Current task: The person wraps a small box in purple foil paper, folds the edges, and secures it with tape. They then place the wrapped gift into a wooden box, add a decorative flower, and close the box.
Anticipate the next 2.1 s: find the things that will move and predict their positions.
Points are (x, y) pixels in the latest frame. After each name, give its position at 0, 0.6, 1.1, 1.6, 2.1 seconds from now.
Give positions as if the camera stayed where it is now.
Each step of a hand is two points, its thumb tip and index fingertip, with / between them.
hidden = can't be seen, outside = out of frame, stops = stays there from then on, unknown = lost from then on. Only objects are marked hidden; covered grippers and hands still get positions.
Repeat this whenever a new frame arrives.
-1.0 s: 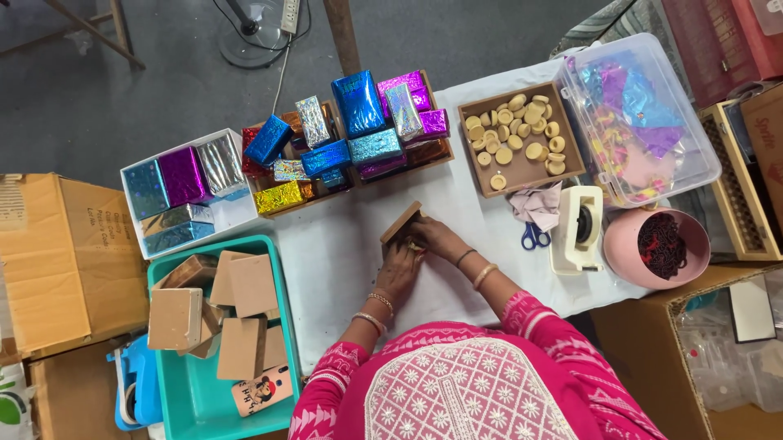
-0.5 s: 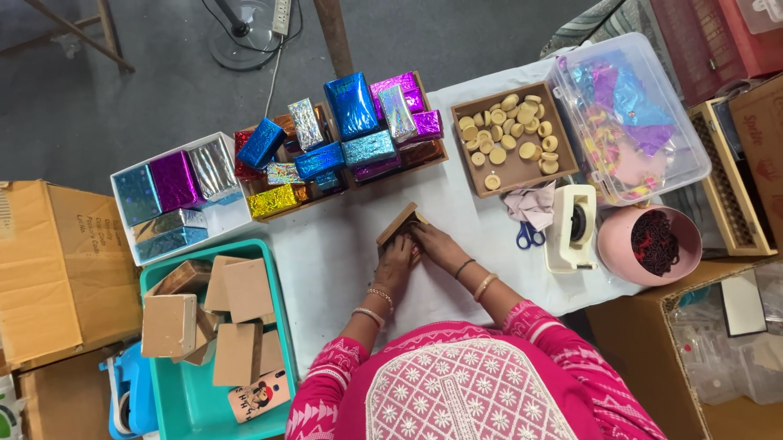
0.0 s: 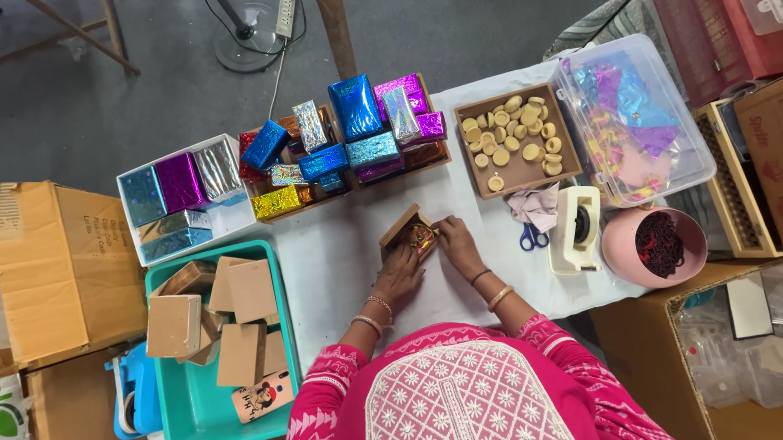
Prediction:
left hand: (424, 268)/(414, 243) (413, 274)/(409, 251) (419, 267)/(411, 244) (415, 264)/(413, 249) (408, 254)/(412, 237)
right hand: (439, 236)/(433, 227) (424, 240)/(418, 232) (423, 235)/(419, 231) (424, 242)/(412, 225) (419, 235)/(421, 223)

